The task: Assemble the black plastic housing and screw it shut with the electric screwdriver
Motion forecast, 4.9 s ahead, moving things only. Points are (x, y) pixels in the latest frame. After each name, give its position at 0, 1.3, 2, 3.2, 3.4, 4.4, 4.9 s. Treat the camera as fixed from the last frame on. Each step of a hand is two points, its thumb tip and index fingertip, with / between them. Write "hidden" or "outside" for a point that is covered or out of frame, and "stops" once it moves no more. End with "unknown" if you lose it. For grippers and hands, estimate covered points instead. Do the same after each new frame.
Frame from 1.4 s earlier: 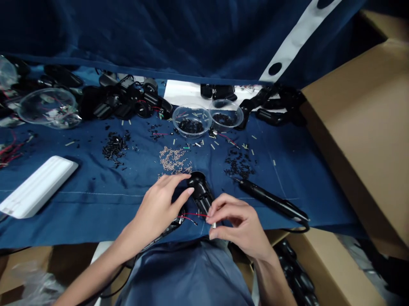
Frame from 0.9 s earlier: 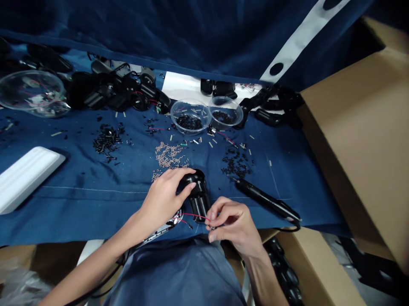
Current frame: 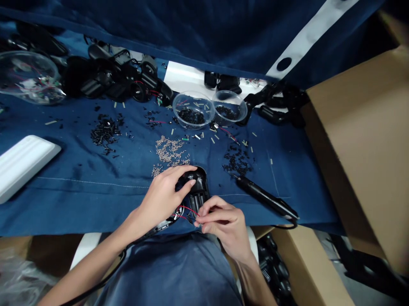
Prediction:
black plastic housing shell with rounded head: (198, 191) (199, 195) (198, 195) (198, 200) (198, 201) (193, 194) (161, 207)
left hand: (192, 180)/(198, 170) (192, 182)/(200, 171) (191, 182)/(201, 171) (191, 185)/(202, 176) (189, 185)/(203, 177) (204, 199)/(199, 189) (179, 194)/(178, 189)
right hand: (199, 229)/(199, 221) (206, 186)/(203, 187) (205, 184)/(203, 186) (207, 192)/(204, 191) (207, 193)/(205, 192) (203, 191)/(202, 185) (185, 116)/(188, 113)

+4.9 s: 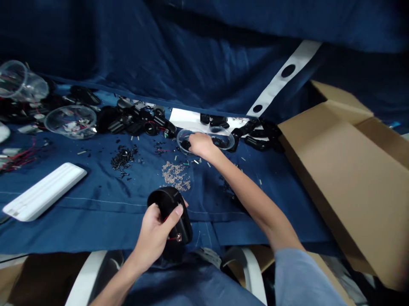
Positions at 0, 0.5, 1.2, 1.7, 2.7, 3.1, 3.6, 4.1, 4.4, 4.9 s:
black plastic housing shell with rounded head: (173, 214) (167, 210) (171, 208) (174, 212) (154, 202) (153, 202) (154, 205) (168, 211) (176, 216) (179, 215)
black housing half with motor and red wires: hidden hidden hidden hidden (178, 236) (178, 237) (176, 242) (178, 247) hidden hidden
small black plastic button piece: hidden (189, 145) (184, 194) (190, 203) hidden hidden hidden (198, 221) (193, 212) (194, 208)
left hand: (185, 204)/(183, 204) (174, 201)/(176, 200) (176, 198)/(177, 196) (182, 204)/(184, 202) (163, 199)/(160, 191) (160, 200)/(160, 193) (163, 203)/(161, 196) (179, 204)/(178, 202) (184, 210)/(184, 205) (191, 210)/(190, 217)
right hand: (188, 146)/(190, 144) (190, 146)/(190, 143) (189, 196)/(185, 192) (195, 207)/(193, 207) (219, 224)/(216, 256) (202, 266)/(214, 294) (194, 267)/(188, 269) (200, 223)/(200, 221) (196, 214)/(194, 212) (197, 210)/(194, 210)

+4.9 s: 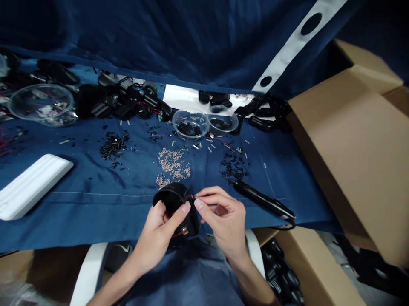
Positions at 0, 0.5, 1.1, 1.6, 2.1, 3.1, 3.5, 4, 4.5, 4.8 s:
black plastic housing shell with rounded head: (177, 207) (176, 208) (179, 207) (180, 212) (184, 217) (189, 249) (181, 215) (185, 198) (185, 192) (185, 192)
small black plastic button piece: (194, 200) (189, 199) (194, 202) (196, 207) (199, 208) hidden hidden hidden hidden hidden
left hand: (190, 202)/(190, 208) (187, 201)/(188, 203) (189, 205)/(186, 197) (190, 208)/(189, 204) (193, 211)/(192, 205) (201, 250)/(210, 231) (187, 201)/(188, 196) (179, 184)/(186, 177) (182, 184)/(186, 170) (191, 208)/(181, 167)
right hand: (197, 201)/(194, 202) (195, 203)/(190, 203) (201, 207)/(192, 206) (197, 211)/(195, 208) (200, 214)/(202, 211) (201, 266)/(204, 213) (206, 201)/(200, 184) (194, 220)/(190, 213) (184, 202)/(185, 206) (189, 201)/(190, 206)

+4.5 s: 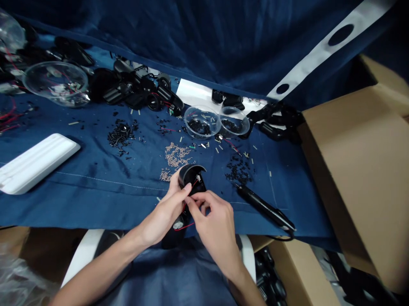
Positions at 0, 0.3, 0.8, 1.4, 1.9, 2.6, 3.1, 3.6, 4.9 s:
black plastic housing shell with rounded head: (192, 189) (190, 189) (190, 189) (189, 194) (190, 194) (190, 192) (191, 194) (185, 191) (189, 196)
left hand: (190, 181)/(194, 168) (196, 206)/(189, 163) (189, 191)/(187, 163) (190, 193)/(190, 167) (193, 194)/(190, 166) (193, 195)/(190, 168) (191, 199)/(189, 170) (194, 199)/(181, 162) (188, 206)/(179, 166)
right hand: (188, 199)/(189, 204) (193, 199)/(193, 204) (203, 197)/(208, 188) (206, 201)/(198, 201) (203, 201)/(197, 195) (196, 201)/(196, 186) (197, 202)/(197, 192) (200, 201)/(198, 190) (193, 207)/(187, 220)

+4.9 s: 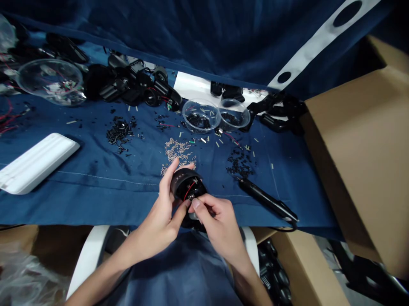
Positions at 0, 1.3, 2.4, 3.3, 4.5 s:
black housing half with motor and red wires: hidden hidden hidden (203, 225) (220, 192)
left hand: (190, 200)/(178, 160) (186, 206)/(184, 168) (184, 206)/(181, 171) (197, 194)/(196, 172) (198, 199)/(183, 170)
right hand: (194, 201)/(189, 214) (193, 200)/(191, 211) (189, 196)/(186, 206) (204, 228)/(209, 224) (224, 211)/(222, 195)

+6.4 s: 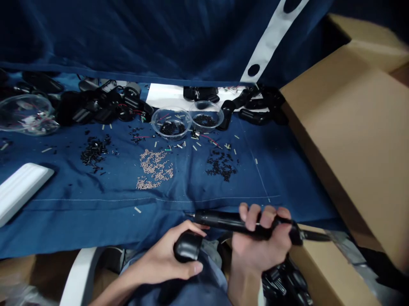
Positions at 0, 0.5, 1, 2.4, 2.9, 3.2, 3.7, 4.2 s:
black plastic housing shell with rounded head: (189, 248) (168, 239) (166, 246) (167, 242) (168, 239) (169, 241) (161, 244) (140, 249)
black housing half with motor and red wires: (185, 253) (161, 257) (155, 264) (158, 261) (159, 260) (165, 259) (154, 259) (133, 274)
black electric screwdriver: (249, 225) (267, 228) (285, 232) (275, 228) (271, 230) (264, 242) (249, 245) hidden
left hand: (203, 278)/(208, 242) (180, 243)/(183, 218) (180, 225)/(191, 233) (173, 216)/(187, 216) (174, 211)/(185, 213) (164, 206)/(174, 206) (157, 211)/(166, 212) (133, 225)/(148, 220)

